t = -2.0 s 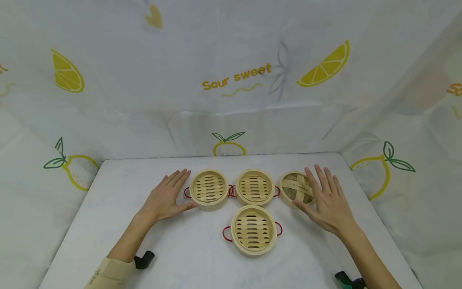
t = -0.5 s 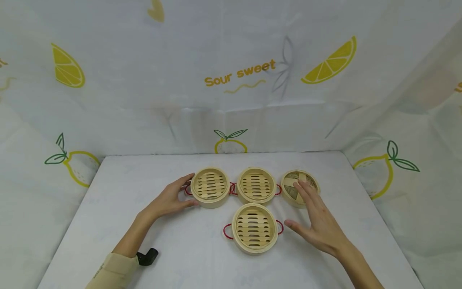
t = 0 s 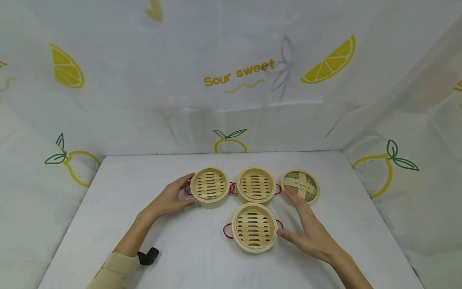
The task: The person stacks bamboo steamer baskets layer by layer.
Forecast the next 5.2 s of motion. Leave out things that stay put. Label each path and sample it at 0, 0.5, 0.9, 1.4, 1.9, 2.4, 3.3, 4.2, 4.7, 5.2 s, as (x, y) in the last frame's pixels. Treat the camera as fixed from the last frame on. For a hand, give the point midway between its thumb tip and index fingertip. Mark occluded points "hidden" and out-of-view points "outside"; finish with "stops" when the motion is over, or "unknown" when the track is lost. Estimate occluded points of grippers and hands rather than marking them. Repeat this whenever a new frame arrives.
bamboo steamer basket with red handles: (254, 227) (254, 227) (254, 227) (254, 227) (254, 228) (254, 228) (254, 229) (252, 223) (251, 215) (242, 210)
right hand: (286, 211) (274, 222) (271, 224) (265, 228) (265, 231) (262, 230) (261, 231) (262, 225) (260, 219) (253, 214)

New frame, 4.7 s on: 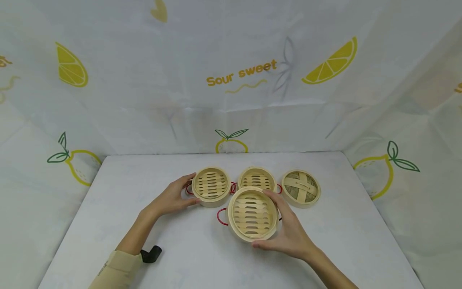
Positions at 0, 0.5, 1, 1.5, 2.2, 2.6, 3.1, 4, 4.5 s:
bamboo steamer basket with red handles: (253, 214) (244, 209) (240, 203) (235, 199) (228, 197) (224, 194) (221, 191) (214, 189) (213, 186)
right hand: (262, 218) (254, 213) (249, 207) (245, 203) (236, 201) (233, 198) (230, 195) (223, 192) (221, 189)

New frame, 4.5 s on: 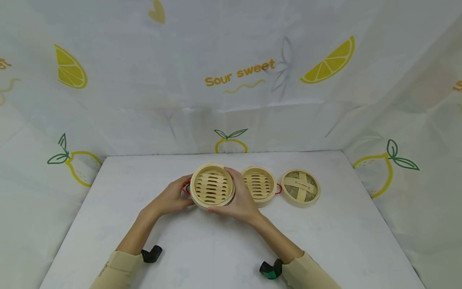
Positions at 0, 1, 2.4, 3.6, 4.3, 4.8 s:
right hand: (220, 189) (223, 181) (219, 179) stops

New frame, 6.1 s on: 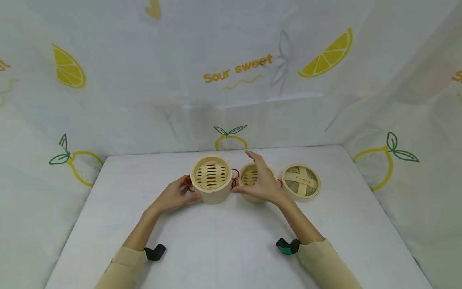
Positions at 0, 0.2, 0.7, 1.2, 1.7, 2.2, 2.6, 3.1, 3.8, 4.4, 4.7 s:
bamboo steamer basket with red handles: (252, 178) (252, 178) (252, 178) (252, 178) (256, 182) (256, 182) (255, 181) (257, 181) (262, 181) (263, 179) (263, 177)
right hand: (244, 170) (251, 171) (261, 175) (262, 178) (263, 181) (263, 181) (262, 181) (264, 181) (269, 180) (272, 177) (272, 177)

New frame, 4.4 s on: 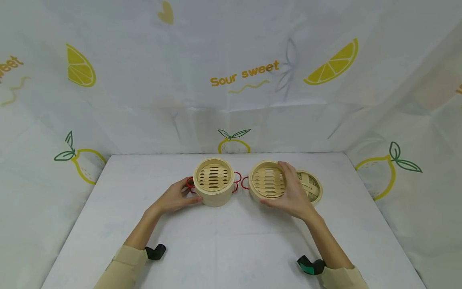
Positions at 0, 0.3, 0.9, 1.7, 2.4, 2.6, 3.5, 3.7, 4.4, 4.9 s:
bamboo steamer basket with red handles: (268, 181) (268, 181) (267, 176) (257, 170) (253, 170) (251, 170) (243, 171) (242, 171) (236, 170) (232, 169)
right hand: (275, 182) (275, 181) (274, 177) (264, 171) (261, 171) (258, 172) (252, 173) (250, 173) (244, 171) (239, 170)

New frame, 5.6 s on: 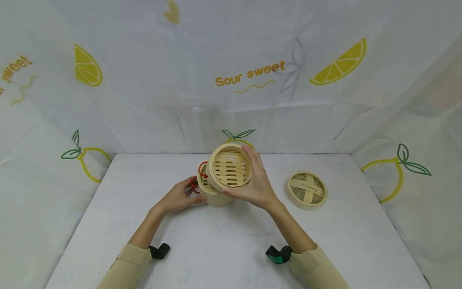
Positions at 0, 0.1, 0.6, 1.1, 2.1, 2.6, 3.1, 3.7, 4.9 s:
bamboo steamer basket with red handles: (230, 167) (229, 167) (225, 168) (222, 167) (218, 169) stops
right hand: (237, 168) (237, 168) (232, 168) (230, 168) (225, 169) (223, 170) stops

